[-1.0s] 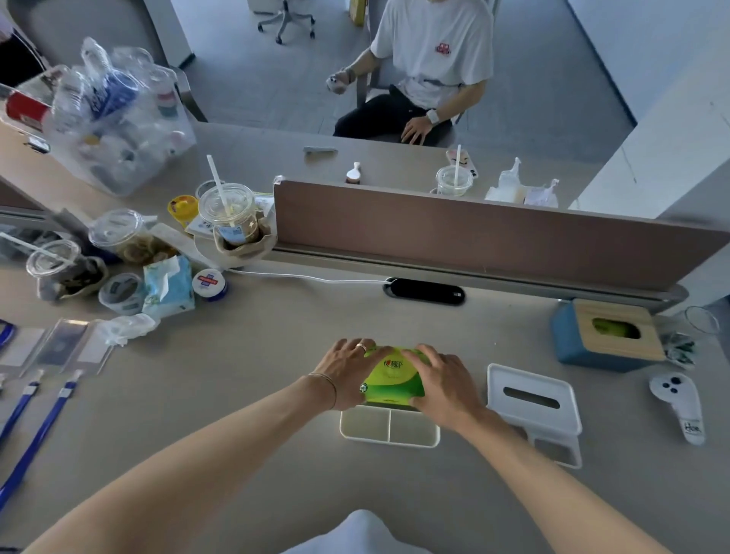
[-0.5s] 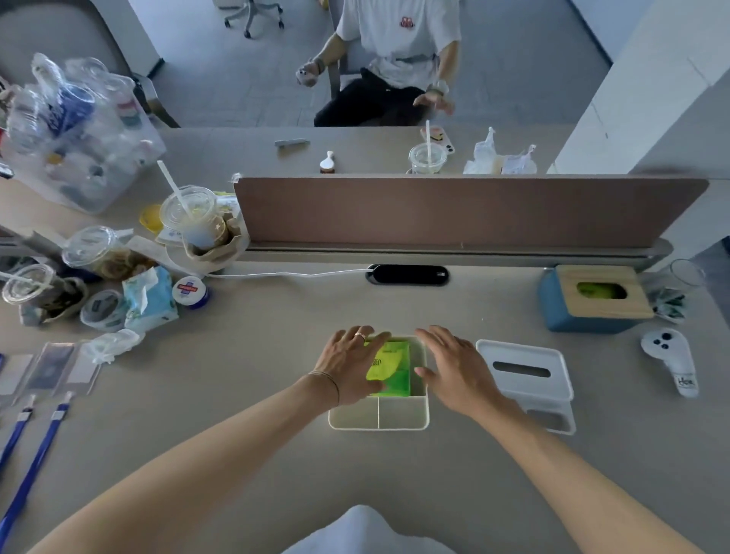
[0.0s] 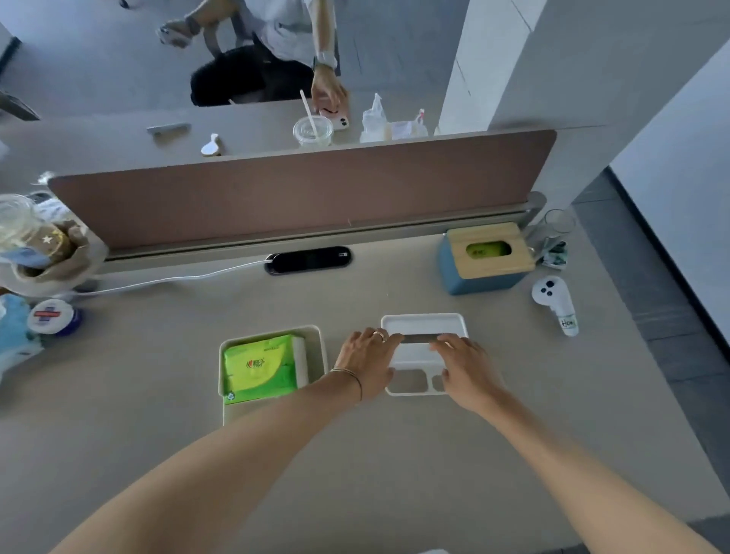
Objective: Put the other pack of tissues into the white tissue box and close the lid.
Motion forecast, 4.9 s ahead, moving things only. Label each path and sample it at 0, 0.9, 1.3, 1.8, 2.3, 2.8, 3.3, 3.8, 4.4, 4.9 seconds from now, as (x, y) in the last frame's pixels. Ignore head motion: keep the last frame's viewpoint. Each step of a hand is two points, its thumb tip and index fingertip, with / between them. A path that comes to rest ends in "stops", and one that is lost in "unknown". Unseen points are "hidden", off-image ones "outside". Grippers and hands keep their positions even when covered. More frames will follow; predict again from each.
white slotted tissue box lid: (423, 353) (429, 350) (387, 344) (284, 361) (271, 383) (274, 382) (274, 381) (276, 376) stops
left hand: (391, 365)/(396, 336) (405, 356)/(423, 334) (365, 352)/(376, 329) (263, 381)/(272, 350) (243, 404)/(257, 372) (244, 401)/(261, 366) (259, 378)/(261, 360) (265, 383)/(264, 346) (270, 366)/(264, 334) (258, 381)/(249, 348)
right hand: (448, 373)/(431, 346) (447, 376)/(432, 349) (411, 373)/(394, 337) (320, 392)/(299, 358) (305, 406)/(291, 374) (307, 408)/(293, 374) (282, 379)/(291, 348) (283, 374)/(287, 338) (276, 364)/(286, 328) (296, 375)/(300, 340)

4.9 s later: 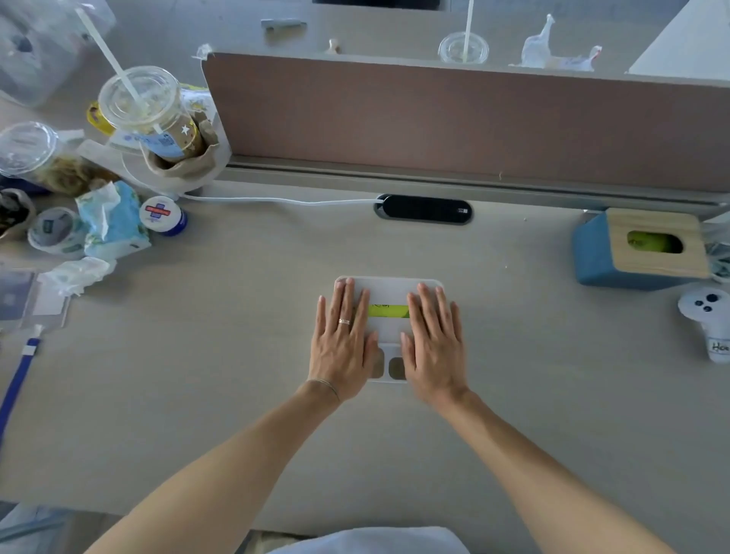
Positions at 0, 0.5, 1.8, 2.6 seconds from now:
green tissue pack: (389, 311) (389, 311) (510, 254) (540, 242)
white tissue box base: (388, 350) (388, 350) (500, 295) (526, 273)
white slotted tissue box lid: (388, 328) (389, 328) (501, 275) (529, 259)
left hand: (369, 331)/(361, 293) (363, 323)/(361, 289) (450, 270)/(457, 264) (512, 280)/(503, 228)
right hand: (408, 333)/(417, 297) (412, 324)/(418, 290) (539, 284)/(537, 271) (526, 291)/(539, 254)

